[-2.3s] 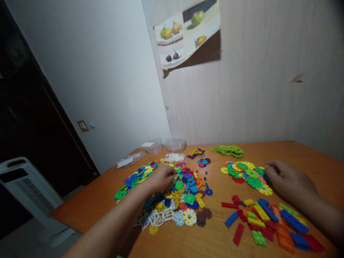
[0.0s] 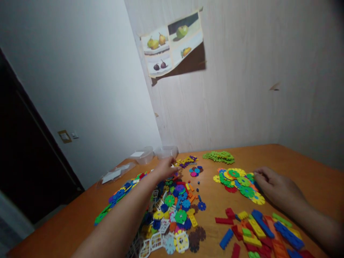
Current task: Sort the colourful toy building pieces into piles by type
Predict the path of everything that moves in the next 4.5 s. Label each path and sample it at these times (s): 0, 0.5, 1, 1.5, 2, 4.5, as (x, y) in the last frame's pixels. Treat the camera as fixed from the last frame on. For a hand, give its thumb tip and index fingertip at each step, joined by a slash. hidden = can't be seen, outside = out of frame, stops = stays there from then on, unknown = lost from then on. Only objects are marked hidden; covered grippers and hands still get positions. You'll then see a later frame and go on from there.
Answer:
left hand: (179, 169)/(176, 165) (188, 159)/(185, 157) (176, 171)/(176, 173) (158, 198)/(163, 194) (163, 196)/(162, 198) unknown

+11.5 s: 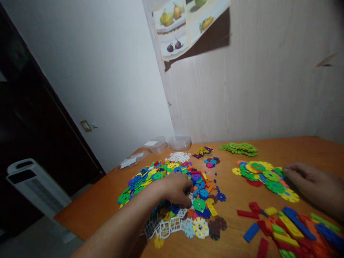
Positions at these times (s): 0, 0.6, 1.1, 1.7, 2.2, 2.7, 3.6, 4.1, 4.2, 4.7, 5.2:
white lattice square piece: (182, 213) (182, 213) (182, 213) (182, 213) (182, 213) (182, 213) (182, 213) (182, 213) (182, 213) (182, 213) (183, 206)
small white lattice piece: hidden hidden hidden hidden hidden hidden (186, 203) (187, 191) (182, 176) hidden hidden
left hand: (190, 208)/(191, 195) (187, 208)/(190, 196) (189, 197)/(187, 193) (182, 157)/(177, 156) (183, 193)/(185, 192) (185, 217)/(185, 208) (188, 215)/(189, 200) (187, 199)/(188, 190) (184, 179)/(183, 173) (179, 174)/(182, 169) (185, 216)/(189, 203)

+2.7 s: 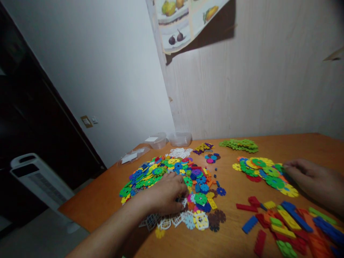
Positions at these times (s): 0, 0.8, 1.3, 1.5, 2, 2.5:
small white lattice piece: hidden (186, 197) (187, 185) (182, 171) hidden hidden
left hand: (185, 209)/(185, 201) (188, 208)/(189, 194) (187, 193)/(188, 184) (184, 174)/(183, 168) (180, 169)/(183, 164) (185, 209)/(189, 197)

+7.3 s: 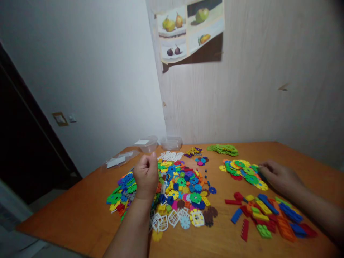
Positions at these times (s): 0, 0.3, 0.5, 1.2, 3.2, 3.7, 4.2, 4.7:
left hand: (155, 155)/(154, 168) (157, 156)/(152, 172) (157, 156)/(151, 172) (124, 153)/(131, 165) (118, 158)/(124, 170) (118, 157)/(126, 169) stops
right hand: (260, 168)/(260, 170) (265, 168)/(265, 169) (272, 166)/(270, 166) (217, 192)/(218, 194) unknown

